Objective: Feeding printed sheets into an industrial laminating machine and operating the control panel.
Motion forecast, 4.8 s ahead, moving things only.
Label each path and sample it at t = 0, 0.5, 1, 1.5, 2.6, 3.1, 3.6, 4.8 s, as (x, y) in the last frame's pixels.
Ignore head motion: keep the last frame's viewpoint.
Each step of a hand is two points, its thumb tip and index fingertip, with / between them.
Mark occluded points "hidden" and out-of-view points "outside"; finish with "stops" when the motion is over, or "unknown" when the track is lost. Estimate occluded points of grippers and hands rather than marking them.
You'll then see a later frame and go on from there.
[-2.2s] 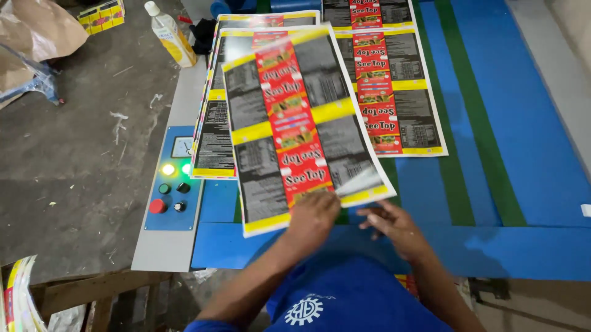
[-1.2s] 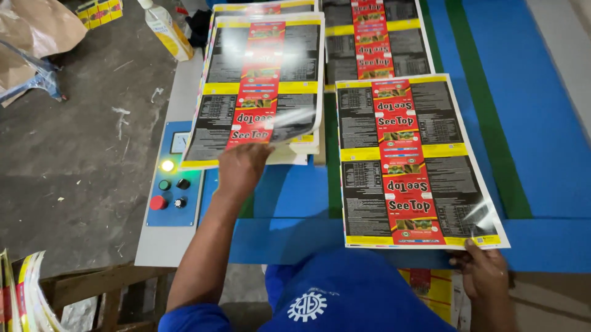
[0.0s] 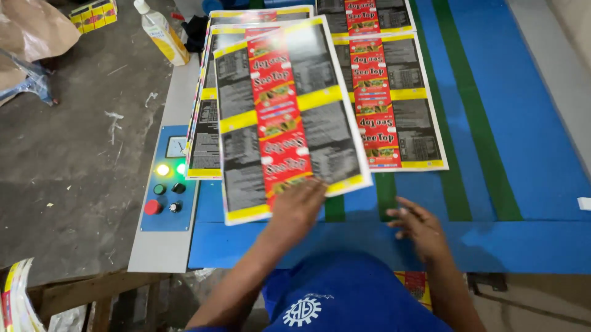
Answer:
printed SeeTop sheet: (279, 111) (330, 133) (397, 144) (382, 147) (365, 39) stops
printed SeeTop sheet: (205, 120) (205, 120) (254, 86) (255, 86) (308, 134) (384, 133) (392, 163) (357, 28)
printed SeeTop sheet: hidden hidden hidden hidden (234, 88) (234, 88) (246, 94) (281, 124)
left hand: (317, 199)/(321, 185) (316, 194)/(318, 179) (267, 163)/(266, 158) (273, 168)/(271, 166) (364, 229)/(363, 210) (284, 176)/(275, 154) (269, 163)/(265, 163) (332, 210)/(336, 193)
right hand: (402, 211)/(398, 200) (413, 209)/(410, 207) (471, 235)/(470, 225) (454, 232)/(449, 227) (382, 212)/(377, 207) (460, 224)/(459, 217) (463, 249)/(461, 244) (388, 216)/(383, 206)

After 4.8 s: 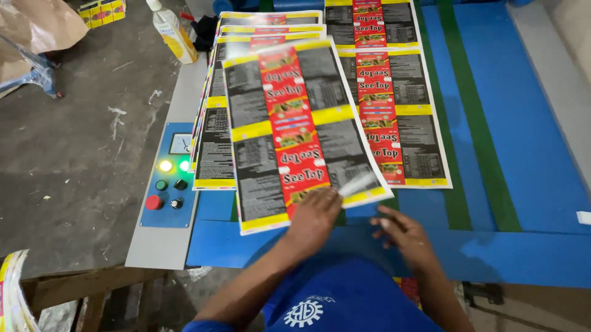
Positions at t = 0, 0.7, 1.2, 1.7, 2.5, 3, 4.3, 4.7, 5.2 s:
printed SeeTop sheet: (293, 124) (382, 141) (389, 158) (382, 153) (357, 34) stops
printed SeeTop sheet: (214, 124) (214, 124) (255, 89) (258, 90) (248, 122) (306, 132) (381, 146) (344, 43) (344, 43)
printed SeeTop sheet: hidden hidden hidden hidden (123, 88) (123, 88) (260, 90) (266, 96) (257, 140)
left hand: (332, 213)/(337, 196) (292, 194)/(284, 166) (273, 166)/(274, 162) (277, 169)/(276, 160) (312, 210)/(314, 197) (274, 188)/(277, 173) (258, 164)/(258, 156) (256, 165)/(259, 153) (329, 232)/(329, 211)
right hand: (387, 221)/(382, 211) (456, 236)/(453, 230) (455, 248)/(451, 241) (445, 239)/(441, 236) (361, 217)/(358, 208) (408, 230)/(409, 224) (449, 228)/(446, 224) (453, 213)/(452, 204) (371, 218)/(368, 212)

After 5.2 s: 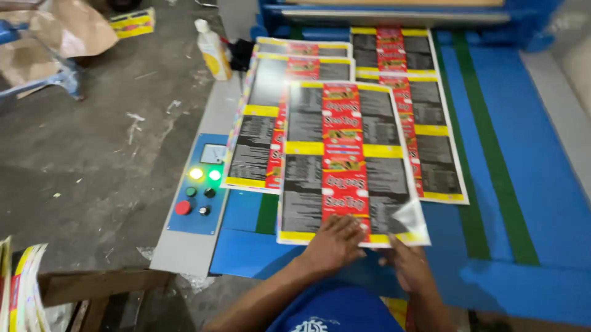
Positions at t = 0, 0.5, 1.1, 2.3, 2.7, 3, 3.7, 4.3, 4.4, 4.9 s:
printed SeeTop sheet: (344, 150) (395, 170) (416, 181) (439, 76) stops
printed SeeTop sheet: (272, 113) (272, 113) (309, 94) (317, 107) (356, 148) (401, 159) (418, 190) (408, 153) (409, 149) (414, 80)
printed SeeTop sheet: hidden hidden hidden hidden (318, 114) (318, 114) (330, 112) (330, 119) (330, 120) (344, 142)
left hand: (357, 245)/(360, 225) (263, 90)/(249, 79) (293, 163)/(298, 155) (298, 177)/(301, 171) (358, 243)/(360, 227) (315, 209)/(314, 184) (300, 168)/(297, 166) (299, 173)/(296, 170) (297, 175)/(295, 171) (356, 230)/(360, 218)
right hand: (394, 237)/(390, 231) (465, 262)/(473, 248) (474, 288)/(476, 283) (423, 240)/(423, 227) (403, 232)/(400, 226) (457, 259)/(458, 253) (472, 287)/(472, 281) (458, 225)/(452, 221) (457, 221)/(452, 216) (385, 241)/(381, 229)

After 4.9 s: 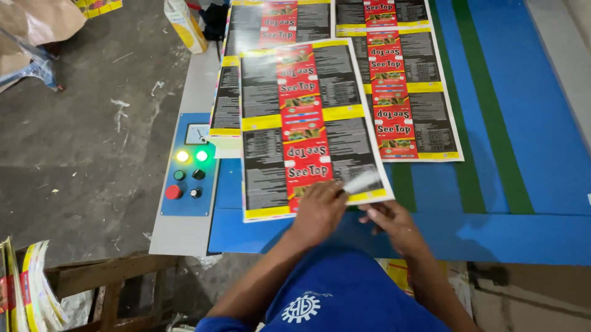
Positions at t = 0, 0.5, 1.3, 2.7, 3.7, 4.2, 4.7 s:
printed SeeTop sheet: (302, 118) (358, 131) (403, 151) (376, 37) stops
printed SeeTop sheet: (275, 33) (275, 33) (270, 56) (348, 137) (392, 149) (391, 129) (387, 135)
printed SeeTop sheet: hidden hidden hidden (267, 68) (266, 82) (271, 92) (305, 130)
left hand: (342, 205)/(345, 193) (294, 166)/(290, 148) (259, 133)/(261, 122) (309, 172)/(308, 150) (273, 151)/(269, 153) (273, 167)/(271, 164) (331, 226)/(334, 215)
right hand: (375, 210)/(370, 199) (441, 212)/(440, 205) (466, 239)/(466, 231) (419, 213)/(417, 208) (446, 235)/(444, 229) (439, 201)/(435, 199) (389, 224)/(382, 218)

